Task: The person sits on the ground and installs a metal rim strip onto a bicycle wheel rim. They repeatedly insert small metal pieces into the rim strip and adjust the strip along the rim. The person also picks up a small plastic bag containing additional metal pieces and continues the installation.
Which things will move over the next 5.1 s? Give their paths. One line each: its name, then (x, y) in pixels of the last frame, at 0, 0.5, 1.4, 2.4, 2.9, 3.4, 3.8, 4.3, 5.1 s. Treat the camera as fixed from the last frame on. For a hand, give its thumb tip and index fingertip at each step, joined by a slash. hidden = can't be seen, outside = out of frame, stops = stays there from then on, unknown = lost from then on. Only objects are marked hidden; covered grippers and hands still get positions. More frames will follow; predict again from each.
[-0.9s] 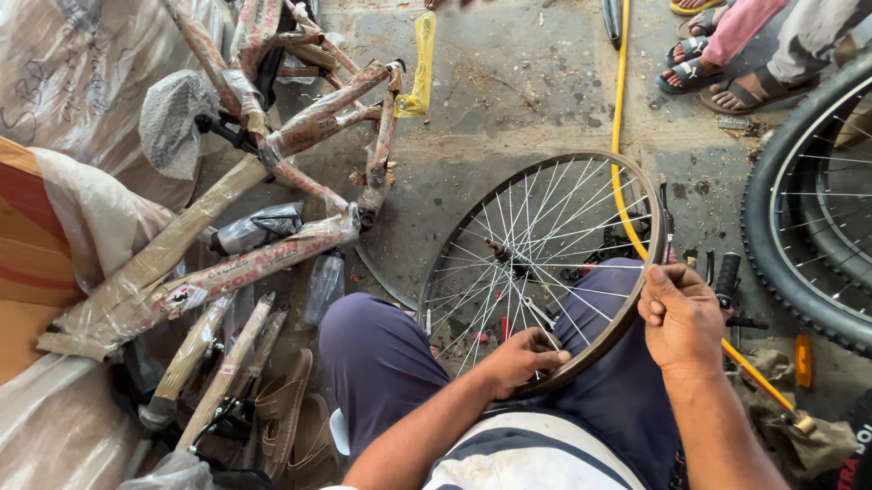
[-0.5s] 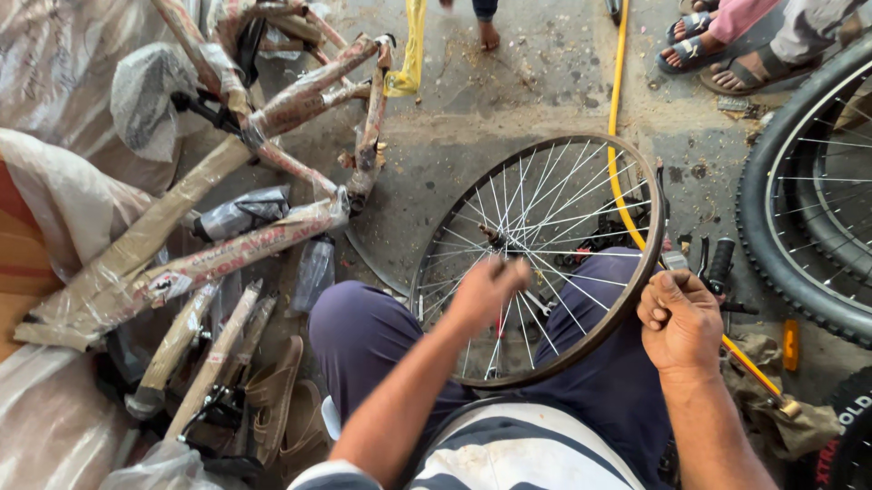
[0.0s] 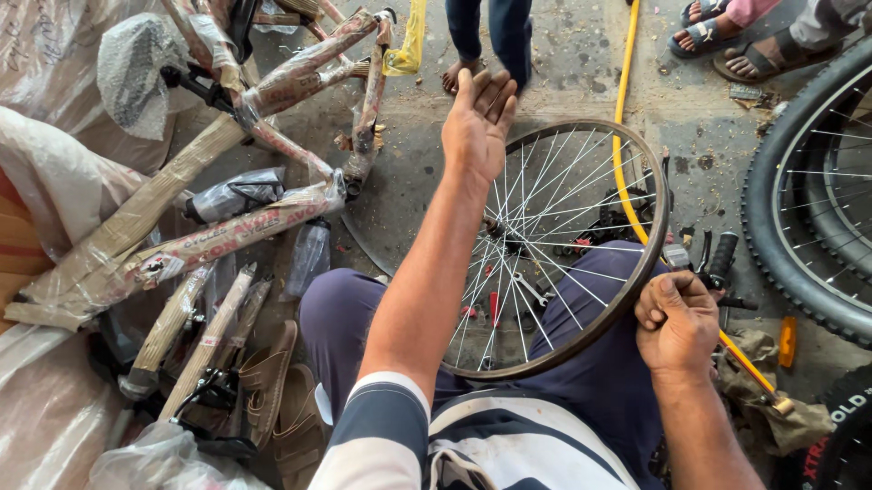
folded brown banknote: hidden (517, 115) (441, 143) (450, 144) (444, 152) (441, 84) (438, 60) (435, 51) (460, 14)
left hand: (460, 72)/(489, 70) (503, 85)/(511, 76) (452, 138)/(430, 117) (440, 149)/(430, 122) (450, 144)/(441, 134) (446, 76)/(435, 73) (446, 53)/(441, 51) (440, 48)/(433, 51) (470, 18)/(458, 17)
right hand: (667, 281)/(668, 286) (661, 277)/(660, 282) (664, 269)/(661, 275) (676, 273)/(675, 286) (670, 273)/(666, 282) (649, 272)/(645, 277) (683, 286)/(674, 299) (641, 390)/(634, 394) (631, 403)/(629, 407)

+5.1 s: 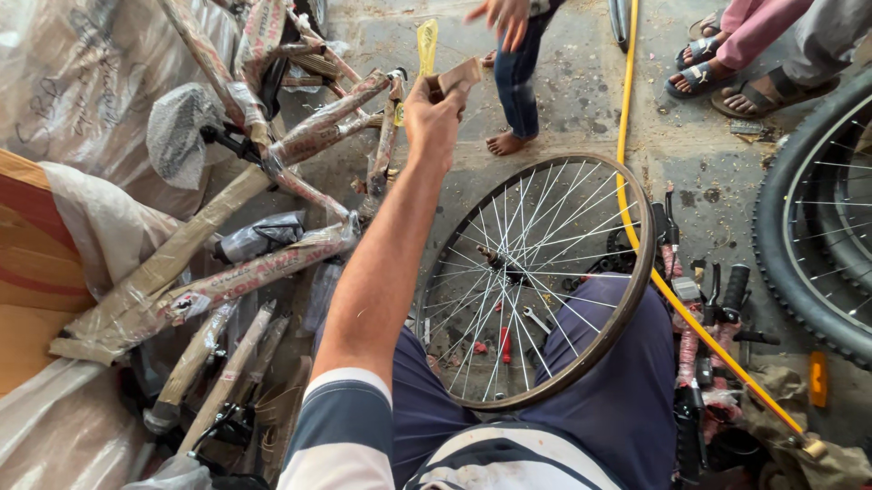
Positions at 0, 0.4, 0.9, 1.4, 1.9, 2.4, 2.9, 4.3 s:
spoked bicycle wheel rim: (534, 280) (534, 280) (534, 280) (534, 280) (537, 266) (537, 276) (547, 268) (556, 277)
folded brown banknote: (458, 76) (444, 92) hidden hidden hidden hidden hidden hidden
left hand: (467, 79)/(457, 79) (467, 79)/(449, 69) outside outside/(445, 480) (534, 380)/(549, 374) (537, 370)/(545, 364) (547, 289)/(567, 283) (570, 269)/(584, 265)
right hand: (652, 446)/(650, 451) (643, 438)/(642, 441) outside (735, 322)/(731, 326) (712, 355)/(714, 348) (676, 335)/(670, 331) (607, 333)/(601, 321) (569, 268)/(575, 259)

